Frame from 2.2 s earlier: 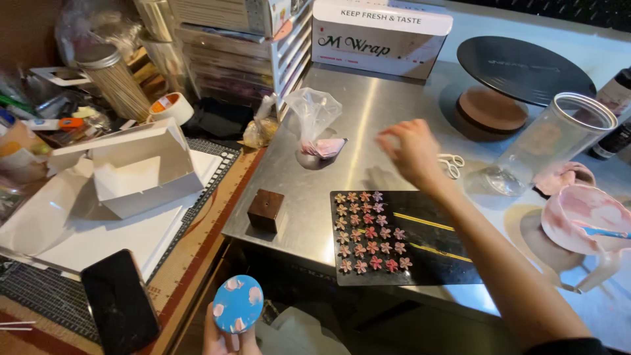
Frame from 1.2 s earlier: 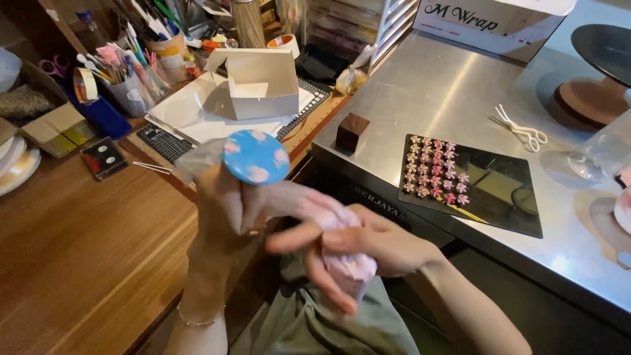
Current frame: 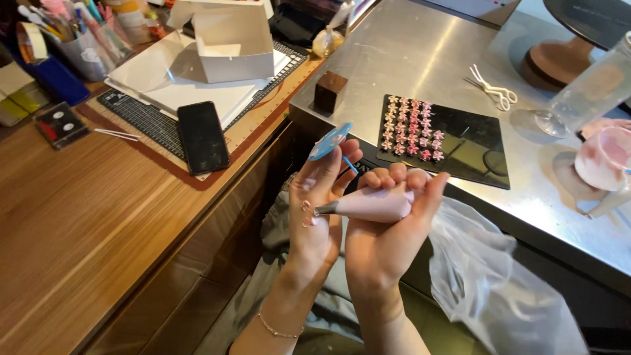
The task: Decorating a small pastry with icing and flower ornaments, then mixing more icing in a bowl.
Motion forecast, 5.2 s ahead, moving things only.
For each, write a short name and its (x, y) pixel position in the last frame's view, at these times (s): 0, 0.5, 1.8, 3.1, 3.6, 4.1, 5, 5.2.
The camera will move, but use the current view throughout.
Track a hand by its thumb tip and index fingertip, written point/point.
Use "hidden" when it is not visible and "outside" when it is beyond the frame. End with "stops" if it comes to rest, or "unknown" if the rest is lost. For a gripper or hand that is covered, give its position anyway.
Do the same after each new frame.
blue flower nail: (329, 142) (354, 158) (341, 199) (342, 203) stops
piping bag of pink icing: (389, 204) (406, 217) (419, 205) (422, 209) (424, 210) (456, 226) (418, 206) (421, 210)
left hand: (338, 156)/(342, 141) (358, 168)/(358, 166) (344, 204)/(340, 210) (339, 206)/(338, 209) (334, 206)/(336, 216) (337, 206)/(339, 206) (336, 205)/(336, 211) (334, 208)/(335, 212)
right hand: (446, 176)/(413, 191) (459, 224)/(414, 219) (479, 197)/(438, 217) (483, 196)/(449, 232) (486, 199)/(453, 233) (522, 225)/(497, 233) (481, 202)/(433, 227) (484, 206)/(440, 236)

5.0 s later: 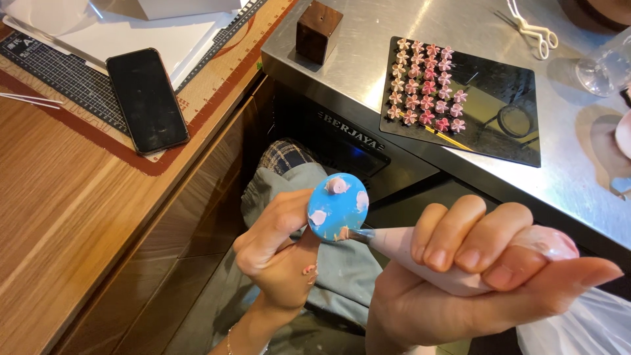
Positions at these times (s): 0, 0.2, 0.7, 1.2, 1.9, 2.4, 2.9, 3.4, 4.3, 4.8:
piping bag of pink icing: (468, 258) (471, 260) (474, 263) (476, 263) (504, 252) (493, 259) (490, 257) (492, 256) (489, 256) (491, 264)
left hand: (332, 207)/(332, 218) (329, 209)/(330, 219) (329, 206)/(327, 211) (328, 213)/(329, 218) (326, 207)/(323, 204) (332, 216)/(331, 222) stops
right hand: (598, 281)/(484, 281) (604, 289)/(490, 288) (608, 293)/(496, 295) (614, 294)/(501, 295) outside/(550, 276) (624, 291)/(520, 281) (624, 291)/(514, 283) (623, 292)/(514, 279) (618, 293)/(514, 281) (627, 300)/(516, 293)

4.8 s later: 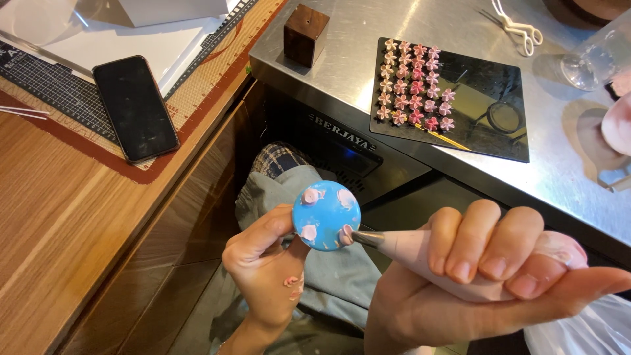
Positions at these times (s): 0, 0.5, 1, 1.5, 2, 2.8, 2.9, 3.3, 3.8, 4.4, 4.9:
blue flower nail: (326, 215) (327, 229) (326, 231) (327, 233) (329, 238) (328, 238) (329, 238) (323, 235) (344, 249) (349, 254) (350, 258)
piping bag of pink icing: (477, 263) (503, 260) (493, 262) (501, 262) (498, 262) (498, 266) (497, 267) (521, 296) (520, 269) stops
left hand: (325, 221)/(317, 227) (309, 244)/(312, 234) (313, 242)/(311, 234) (308, 245)/(310, 237) (293, 263)/(307, 248) (288, 274)/(309, 244) (290, 267)/(308, 248) (318, 243)/(306, 241) (331, 248)/(328, 261) (341, 248)/(340, 264) (341, 252)/(337, 273)
right hand: (607, 294)/(502, 291) (626, 299)/(538, 289) (623, 298)/(523, 288) (630, 302)/(530, 288) (628, 304)/(526, 289) outside/(528, 293) outside/(529, 293) outside/(586, 339) outside/(552, 299) stops

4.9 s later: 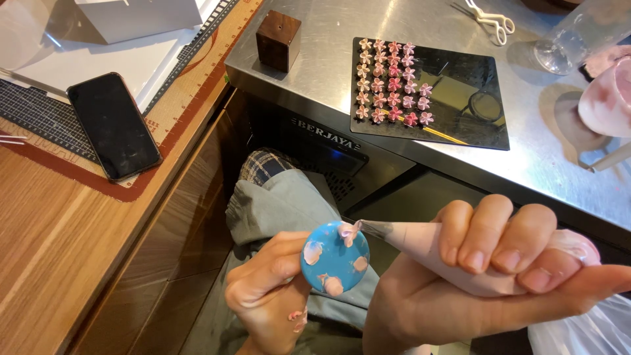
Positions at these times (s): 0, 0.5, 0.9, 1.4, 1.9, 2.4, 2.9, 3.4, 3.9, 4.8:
blue flower nail: (335, 257) (339, 260) (339, 260) (338, 260) (335, 259) (332, 243) (339, 245) stops
piping bag of pink icing: (489, 257) (485, 255) (482, 257) (481, 258) (489, 275) (470, 250) (444, 256) (446, 255) (440, 254) (439, 257)
left hand: (326, 253)/(323, 274) (327, 254)/(325, 276) (328, 262)/(329, 269) (329, 256)/(328, 267) (335, 252)/(331, 275) (327, 242)/(319, 251) stops
right hand: (614, 288)/(522, 281) (611, 287)/(514, 280) (609, 288)/(514, 278) (611, 289)/(514, 280) (622, 306)/(525, 314) (582, 279)/(505, 279) (561, 284)/(473, 280) (561, 280)/(478, 278) (555, 282)/(471, 274) (553, 283)/(468, 276)

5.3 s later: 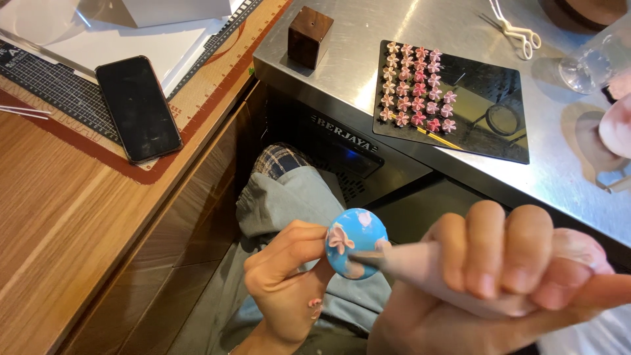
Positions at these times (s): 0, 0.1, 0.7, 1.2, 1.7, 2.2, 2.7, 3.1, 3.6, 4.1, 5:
blue flower nail: (357, 244) (356, 242) (344, 226) (348, 227) (345, 226) (345, 226) (343, 226) (341, 225) (339, 226) (331, 222) (328, 224)
piping bag of pink icing: (488, 276) (508, 284) (496, 274) (474, 277) (462, 273) (471, 269) (464, 270) (465, 272) (473, 285) (499, 268) (492, 265)
left hand: (346, 241)/(341, 245) (344, 241)/(338, 243) (339, 231)/(334, 239) (334, 234)/(335, 246) (335, 231)/(337, 250) (332, 234)/(334, 244) (332, 231)/(330, 243) (328, 231)/(329, 242) (334, 232)/(330, 245) (321, 226)/(319, 235) (304, 242)/(317, 236)
right hand: (625, 291)/(535, 305) outside/(550, 309) (626, 311)/(530, 302) (615, 315)/(505, 306) (597, 309)/(483, 305) (604, 305)/(494, 295) (600, 305)/(490, 295) (598, 307)/(491, 300) (615, 317)/(509, 319) (625, 301)/(536, 298) (623, 294)/(524, 290)

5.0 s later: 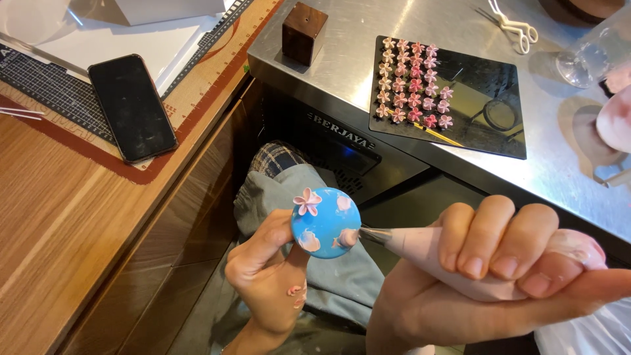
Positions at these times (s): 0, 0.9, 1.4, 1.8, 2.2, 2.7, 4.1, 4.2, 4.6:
blue flower nail: (325, 222) (328, 227) (326, 227) (326, 233) (331, 243) (329, 241) (333, 246) stops
piping bag of pink icing: (489, 261) (482, 260) (485, 266) (515, 297) (509, 257) (487, 257) (493, 258) (495, 259) (500, 265)
left hand: (302, 241)/(314, 234) (322, 230)/(315, 241) (318, 231)/(314, 236) (320, 238)/(308, 248) (296, 277)/(318, 256) (317, 249)/(314, 251) (306, 284)/(319, 257) (307, 277)/(319, 256) (315, 261)/(318, 256)
right hand: (620, 290)/(521, 287) (612, 295)/(508, 285) (621, 297)/(518, 291) outside/(553, 315) outside/(541, 284) (623, 295)/(515, 281) (626, 297)/(522, 283) (625, 300)/(522, 284) (630, 296)/(531, 289)

